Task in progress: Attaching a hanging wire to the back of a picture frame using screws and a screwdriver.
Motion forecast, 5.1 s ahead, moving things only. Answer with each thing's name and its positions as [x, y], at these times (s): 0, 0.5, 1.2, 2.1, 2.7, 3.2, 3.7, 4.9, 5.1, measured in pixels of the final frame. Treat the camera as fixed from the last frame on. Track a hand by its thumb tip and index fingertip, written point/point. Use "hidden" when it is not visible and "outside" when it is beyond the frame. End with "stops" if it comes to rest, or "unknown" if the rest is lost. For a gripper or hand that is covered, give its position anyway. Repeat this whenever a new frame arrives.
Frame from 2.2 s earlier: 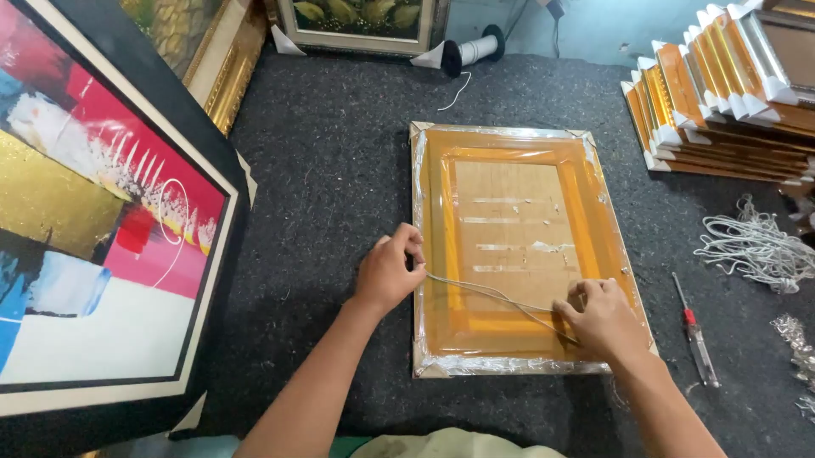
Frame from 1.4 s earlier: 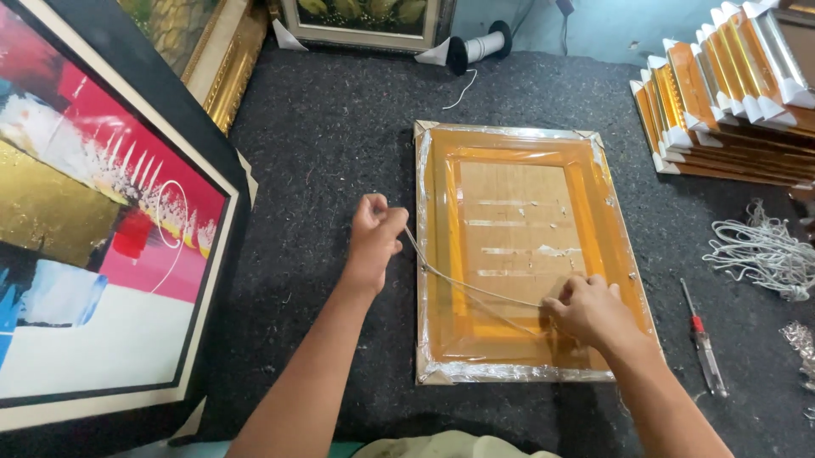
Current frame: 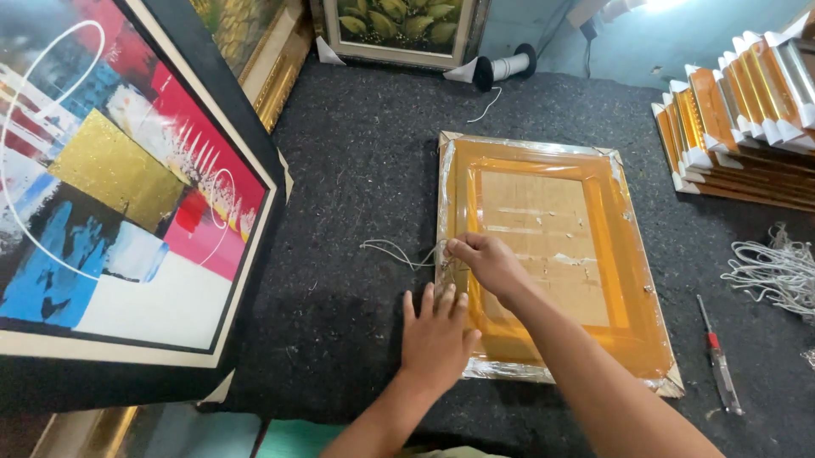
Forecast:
white hanging cord: [407, 258] [433, 253] [540, 278] [702, 327] outside outside hidden hidden hidden
screwdriver with red collar: [717, 352] [717, 352] [717, 352] [717, 352] [717, 352] [717, 352] [717, 352] [708, 352] [698, 358]
left hand: [479, 330]/[464, 293] [477, 342]/[465, 297] [508, 379]/[506, 368] [658, 328]/[650, 355] outside [814, 271]/[758, 245] [731, 327]/[723, 293] [655, 319]/[658, 314] [652, 317]/[647, 305]
right hand: [449, 241]/[446, 256] [472, 220]/[477, 250] [592, 252]/[591, 289] [780, 325]/[756, 334] outside outside [744, 348]/[736, 314] [700, 355]/[726, 332] [709, 367]/[711, 341]

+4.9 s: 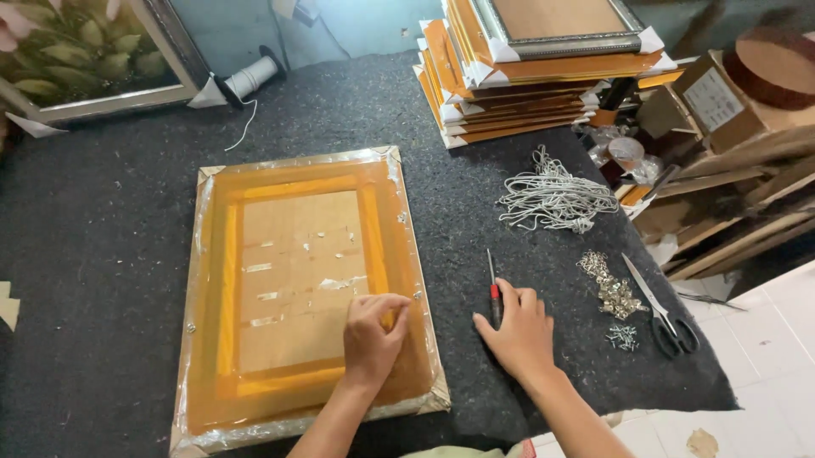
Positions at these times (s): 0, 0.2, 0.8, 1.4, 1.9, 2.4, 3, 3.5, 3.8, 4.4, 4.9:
screwdriver with red collar: [497, 304] [489, 315] [468, 318] [468, 308] [450, 287] [446, 277] [437, 273] [441, 278] [443, 277] stops
right hand: [477, 318]/[498, 283] [484, 328]/[486, 298] [467, 331]/[453, 309] [471, 321]/[458, 299] [459, 301]/[447, 275] [443, 274]/[447, 251] [432, 276]/[432, 265] [441, 277]/[449, 274] [456, 278]/[442, 282] [439, 264]/[428, 244] [452, 282]/[452, 282]

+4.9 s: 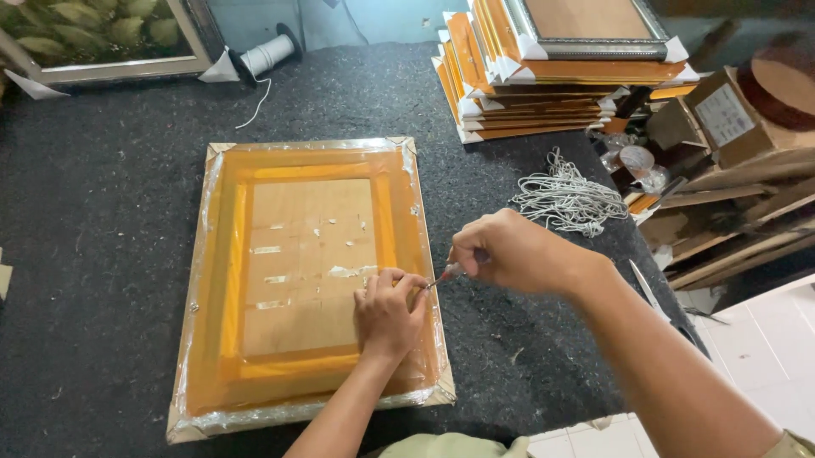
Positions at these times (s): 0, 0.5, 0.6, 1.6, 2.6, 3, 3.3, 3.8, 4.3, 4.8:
right hand: [473, 278]/[475, 278] [466, 238]/[478, 244] [463, 255]/[461, 243] [459, 245]/[461, 240] [460, 245]/[478, 247] [468, 272]/[461, 265] [492, 268]/[436, 258] [465, 264]/[452, 238] [449, 274]/[440, 208] [475, 266]/[455, 242]

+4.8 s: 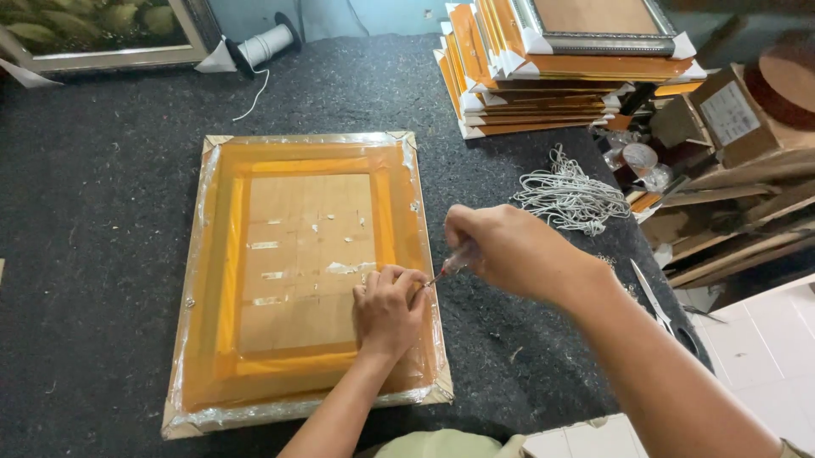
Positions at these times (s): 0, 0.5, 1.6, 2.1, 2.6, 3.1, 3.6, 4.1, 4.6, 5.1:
screwdriver with red collar: [453, 262] [457, 264] [458, 275] [511, 288] [505, 291] [499, 293] stops
small metal hanger plate: [424, 286] [424, 286] [424, 286] [424, 286] [425, 284] [426, 287] [460, 297] [497, 308] [537, 320] [618, 322]
small metal screw: hidden hidden hidden hidden [428, 282] [439, 289] [474, 298] [538, 304] [666, 322] [677, 312]
left hand: [424, 293]/[423, 285] [425, 295]/[425, 286] [425, 294]/[428, 288] [425, 294]/[422, 288] [423, 296]/[421, 287] [425, 293]/[421, 288] [427, 297]/[424, 293] [431, 301]/[439, 293] [520, 325]/[521, 310] [600, 328]/[601, 323]
right hand: [476, 265]/[456, 241] [454, 237]/[479, 242] [468, 277]/[455, 274] [510, 303]/[511, 282] [435, 287]/[432, 281] [443, 296]/[444, 290] [480, 305]/[473, 298] [543, 314]/[540, 302] [672, 328]/[664, 322] [684, 318]/[673, 322]

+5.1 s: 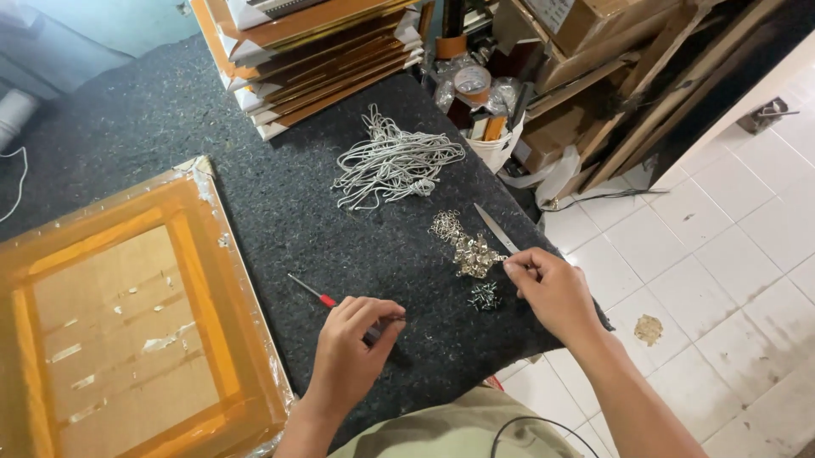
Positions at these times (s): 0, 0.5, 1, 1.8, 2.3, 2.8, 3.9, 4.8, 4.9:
small metal hanger plate: [401, 317] [305, 333] [171, 442] outside outside outside outside outside outside
left hand: [402, 321]/[403, 316] [309, 337]/[298, 346] [189, 439]/[174, 443] outside outside outside outside outside outside
right hand: [509, 265]/[505, 270] [341, 332]/[335, 312] [189, 420]/[181, 405] outside outside outside outside outside/[98, 457] outside/[109, 455]

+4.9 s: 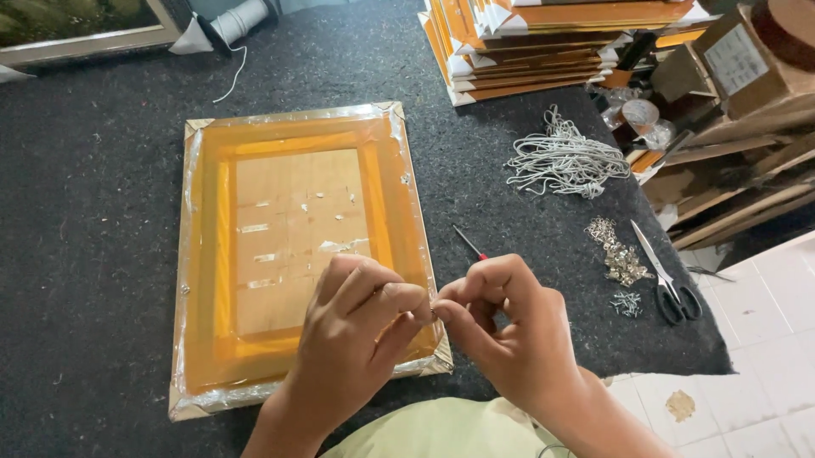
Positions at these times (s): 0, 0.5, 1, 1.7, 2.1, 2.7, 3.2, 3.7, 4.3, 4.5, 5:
small metal hanger plate: [432, 313] [437, 304] [433, 297] [428, 287] [425, 291] [426, 290] [431, 298] [427, 292] [438, 293] [458, 288] [566, 260]
small metal hanger ring: hidden [440, 304] [436, 297] [432, 287] [429, 293] [433, 297] [436, 300] [439, 294] [487, 285] [537, 287] [663, 242]
left hand: [426, 305]/[422, 317] [432, 308]/[424, 311] [439, 306]/[437, 304] [419, 288]/[415, 291] [421, 292]/[413, 297] [421, 290]/[419, 304] [425, 293]/[420, 306] [413, 285]/[407, 302] [429, 290]/[429, 304] [447, 284]/[443, 299] [553, 252]/[551, 270]
right hand: [440, 308]/[472, 297] [452, 294]/[486, 290] [451, 292]/[475, 279] [447, 294]/[433, 283] [434, 294]/[430, 286] [432, 302]/[427, 286] [428, 300]/[434, 293] [444, 299]/[446, 298] [488, 294]/[489, 290] [540, 295]/[538, 292] [670, 250]/[663, 245]

